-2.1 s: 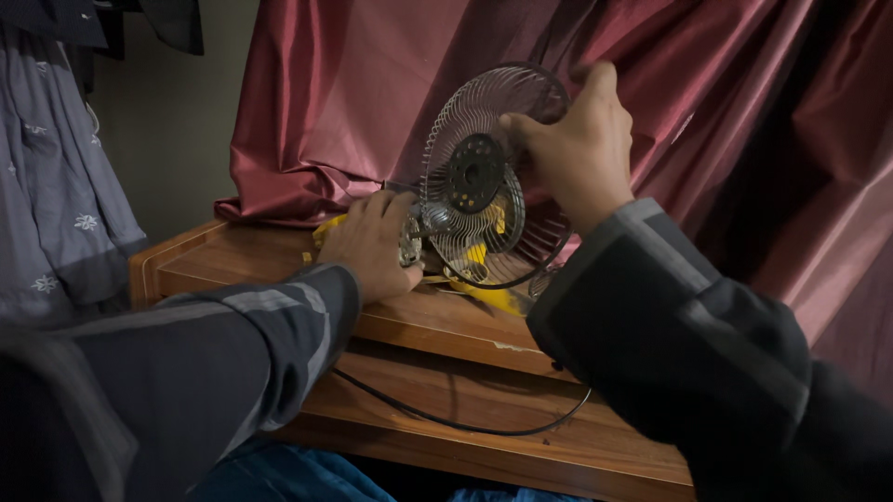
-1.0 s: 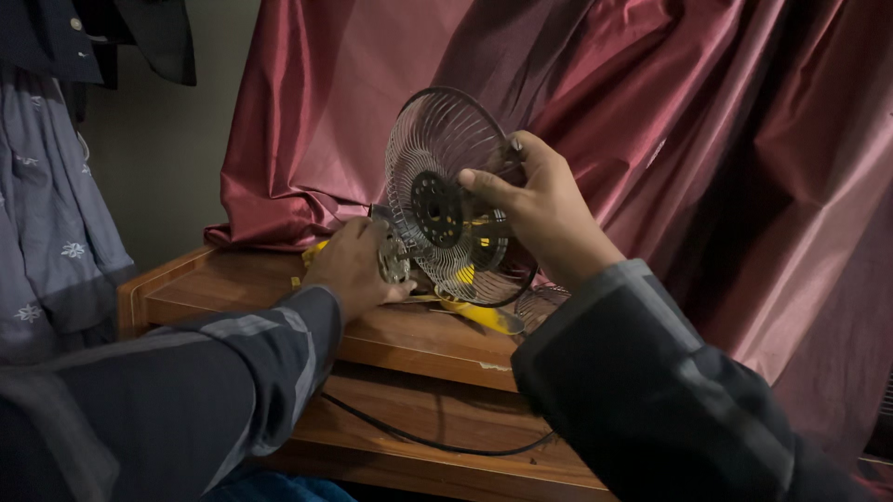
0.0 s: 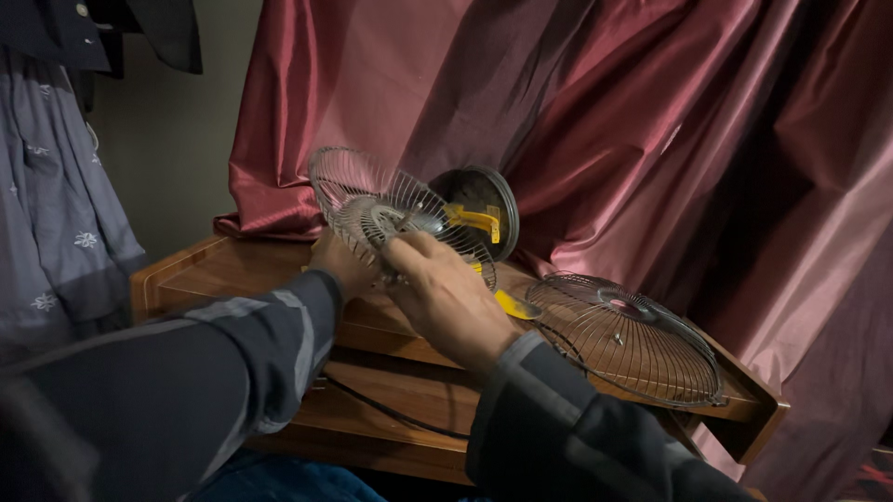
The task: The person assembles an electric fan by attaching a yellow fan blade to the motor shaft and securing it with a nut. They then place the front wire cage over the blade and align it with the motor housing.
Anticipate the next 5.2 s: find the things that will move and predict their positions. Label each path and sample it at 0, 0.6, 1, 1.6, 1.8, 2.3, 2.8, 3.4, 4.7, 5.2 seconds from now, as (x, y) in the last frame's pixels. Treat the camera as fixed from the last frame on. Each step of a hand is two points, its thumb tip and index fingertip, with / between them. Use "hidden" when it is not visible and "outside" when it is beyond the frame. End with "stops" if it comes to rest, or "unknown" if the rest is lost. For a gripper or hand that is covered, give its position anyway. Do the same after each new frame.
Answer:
left hand: (387, 247)/(385, 231) (366, 203)/(389, 210) (362, 205)/(396, 219) (375, 208)/(406, 226) (368, 211)/(399, 228) (369, 224)/(391, 222) (355, 213)/(386, 224) (366, 224)/(390, 228) (376, 232)/(397, 231) (380, 248)/(396, 232)
right hand: (385, 287)/(385, 257) (410, 324)/(393, 267) (418, 338)/(390, 272) (425, 335)/(410, 274) (424, 326)/(412, 275) (457, 312)/(414, 262) (447, 337)/(408, 272) (425, 350)/(409, 273) (437, 352)/(409, 285) (421, 357)/(406, 283)

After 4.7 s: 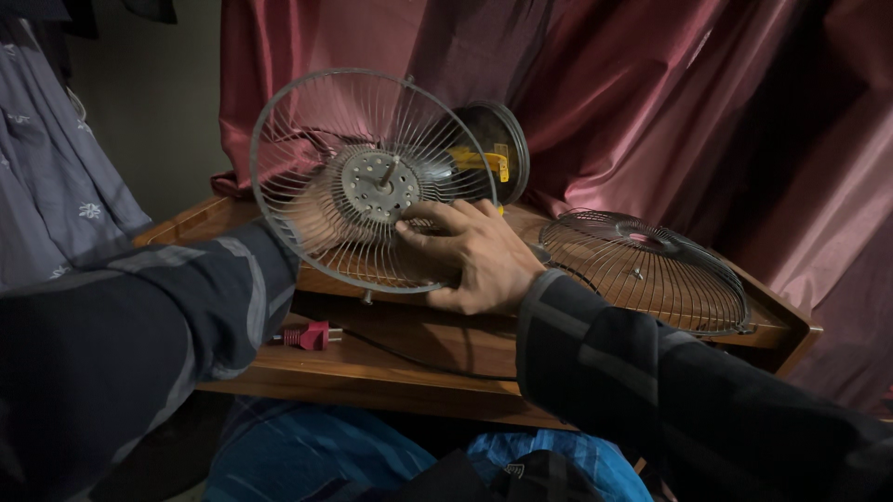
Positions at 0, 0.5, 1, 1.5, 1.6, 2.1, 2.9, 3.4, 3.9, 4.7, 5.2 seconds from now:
left hand: (363, 180)/(387, 178) (370, 197)/(386, 179) (356, 179)/(378, 172) (355, 177)/(379, 172) (356, 177)/(381, 173) (354, 170)/(380, 170) (358, 151)/(389, 166) (356, 180)/(374, 167) (343, 142)/(385, 169) (329, 146)/(373, 166) (347, 147)/(384, 158)
right hand: (436, 300)/(400, 233) (419, 306)/(398, 232) (433, 290)/(391, 235) (436, 297)/(411, 233) (434, 297)/(406, 227) (432, 286)/(394, 226) (429, 297)/(400, 221) (425, 293)/(391, 219) (446, 267)/(398, 212) (443, 261)/(403, 229) (455, 281)/(405, 225)

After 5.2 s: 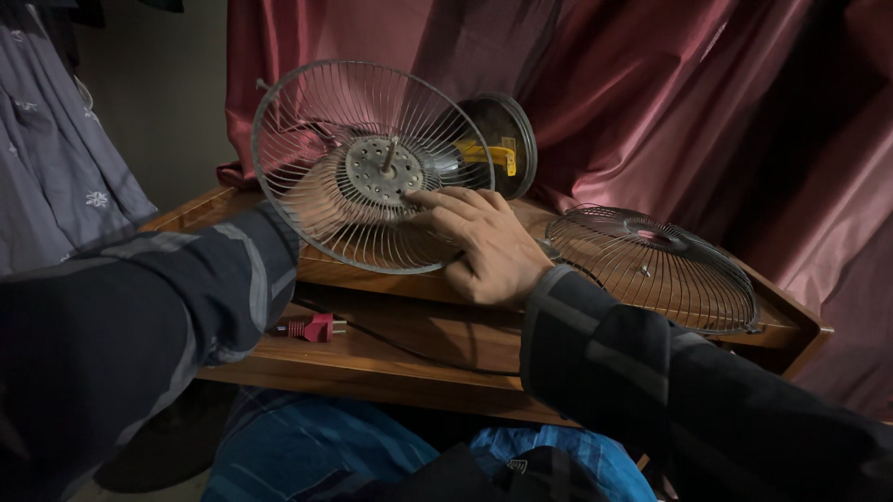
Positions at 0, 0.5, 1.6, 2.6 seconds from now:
rear wire fan guard with perforated metal hub: (380, 169) (374, 168) (289, 126) (339, 152)
fan motor with shaft: (374, 188) (370, 188) (303, 162) (337, 187)
left hand: (354, 140)/(390, 152) (353, 142)/(385, 153) (309, 180)/(299, 171) (358, 170)/(356, 144)
right hand: (460, 277)/(411, 219) (453, 270)/(416, 212) (463, 223)/(465, 216) (488, 164)/(488, 168)

